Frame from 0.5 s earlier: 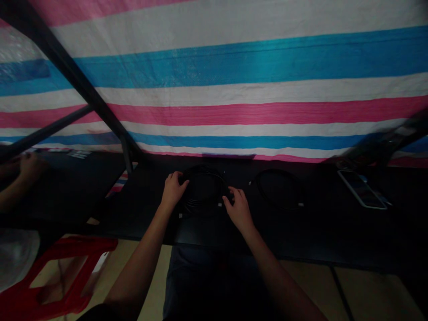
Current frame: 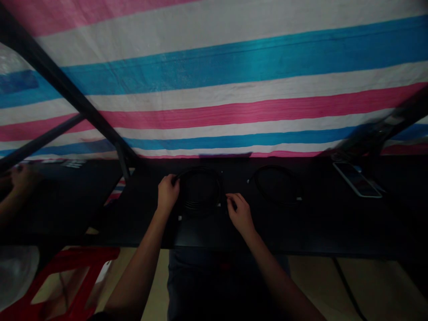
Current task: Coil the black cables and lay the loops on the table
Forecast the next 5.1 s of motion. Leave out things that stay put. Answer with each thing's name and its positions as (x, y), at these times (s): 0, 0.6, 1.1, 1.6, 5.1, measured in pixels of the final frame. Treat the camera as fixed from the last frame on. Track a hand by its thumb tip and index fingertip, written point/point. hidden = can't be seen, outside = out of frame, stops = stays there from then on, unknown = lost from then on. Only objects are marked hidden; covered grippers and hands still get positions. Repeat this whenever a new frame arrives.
black cable: (200, 188) (204, 192) (227, 221) (238, 222) (214, 259)
left hand: (178, 179)/(179, 178) (181, 173)/(181, 171) (207, 203)/(208, 202) (223, 205)/(223, 204) (198, 227)/(194, 233)
right hand: (229, 200)/(224, 197) (250, 191)/(222, 179) (245, 205)/(239, 193) (250, 203)/(245, 192) unknown

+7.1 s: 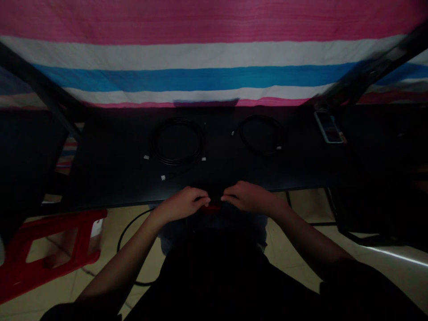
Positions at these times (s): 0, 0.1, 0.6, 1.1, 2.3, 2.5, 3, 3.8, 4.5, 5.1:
black cable: (215, 200) (218, 197) (220, 194) (220, 192) (213, 197) (215, 193) (215, 201) (216, 209) (213, 216) (215, 212)
left hand: (211, 199)/(208, 208) (214, 196)/(212, 205) (215, 196)/(217, 204) (209, 194)/(212, 201) (210, 198)/(211, 205) (208, 193)/(209, 199) (207, 203)/(207, 209) (203, 213)/(207, 220) (202, 213)/(204, 221) (200, 215)/(205, 226)
right hand: (222, 198)/(228, 205) (222, 196)/(226, 202) (224, 194)/(230, 200) (230, 190)/(238, 195) (217, 199)/(225, 206) (223, 194)/(229, 201) (227, 210)/(232, 214) (226, 212)/(237, 221) (222, 218)/(228, 224) (221, 214)/(226, 219)

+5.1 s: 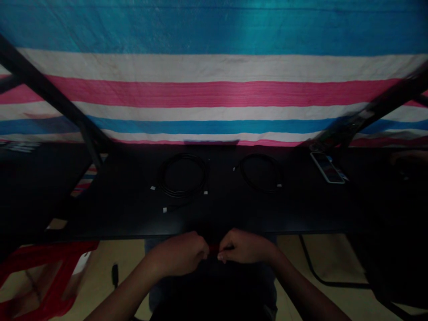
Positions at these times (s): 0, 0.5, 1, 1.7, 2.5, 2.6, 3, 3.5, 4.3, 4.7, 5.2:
left hand: (196, 258)/(201, 273) (199, 254)/(206, 267) (204, 271)/(211, 282) (205, 257)/(218, 263) (199, 253)/(202, 268) (203, 257)/(206, 271) (194, 248)/(196, 264) (200, 246)/(205, 257) (213, 262)/(216, 274) (204, 249)/(207, 265) (197, 265)/(202, 278)
right hand: (220, 258)/(225, 266) (220, 255)/(228, 262) (223, 265)/(231, 271) (226, 257)/(237, 264) (223, 251)/(228, 260) (226, 255)/(229, 263) (228, 248)/(230, 260) (224, 246)/(231, 256) (227, 259)/(236, 270) (233, 250)/(241, 261) (227, 261)/(231, 270)

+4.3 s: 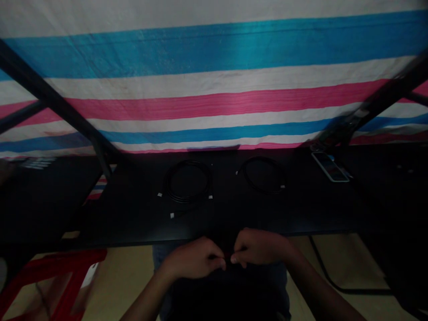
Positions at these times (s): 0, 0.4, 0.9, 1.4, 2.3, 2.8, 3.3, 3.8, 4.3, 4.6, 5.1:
black cable: (227, 261) (226, 252) (222, 265) (217, 251) (220, 217) (208, 218) (215, 218) (205, 176) (201, 195) (202, 235) (208, 214)
left hand: (222, 264)/(225, 276) (213, 251)/(216, 267) (206, 268)/(212, 281) (193, 258)/(197, 268) (171, 208)/(161, 226) (141, 202)/(139, 212) (145, 201)/(136, 219) (148, 193)/(168, 212) (193, 209)/(215, 235) (239, 242)/(252, 243) (233, 220)/(246, 221)
right hand: (236, 261)/(245, 272) (241, 251)/(250, 262) (235, 264)/(240, 272) (240, 252)/(244, 260) (269, 223)/(286, 236) (261, 220)/(280, 233) (282, 226)/(297, 242) (265, 226)/(263, 238) (227, 224)/(223, 249) (241, 214)/(233, 214) (243, 192)/(235, 204)

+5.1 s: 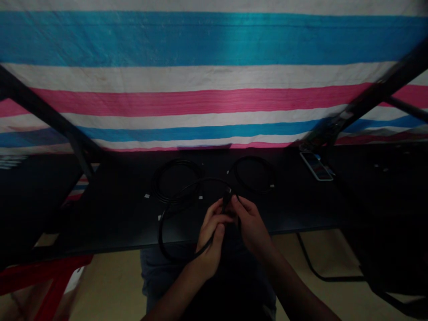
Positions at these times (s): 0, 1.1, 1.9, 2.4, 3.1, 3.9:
black cable: (196, 218) (186, 206) (149, 220) (176, 230) (173, 246) (216, 226)
left hand: (221, 224)/(235, 224) (221, 212)/(227, 224) (182, 188)/(195, 193) (219, 198)/(215, 184) (213, 212)/(215, 178) (217, 200)/(214, 212)
right hand: (231, 195)/(224, 207) (215, 186)/(209, 177) (218, 221)/(220, 234) (221, 203)/(216, 219) (205, 224)/(207, 222) (222, 204)/(218, 209)

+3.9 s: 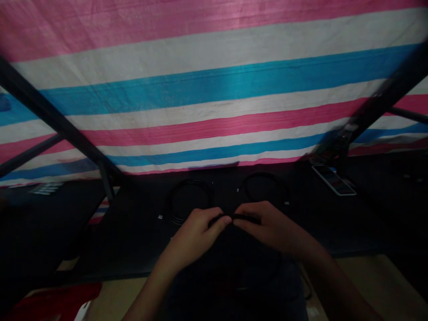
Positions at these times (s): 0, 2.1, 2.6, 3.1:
black cable: (231, 245) hidden (207, 291) hidden

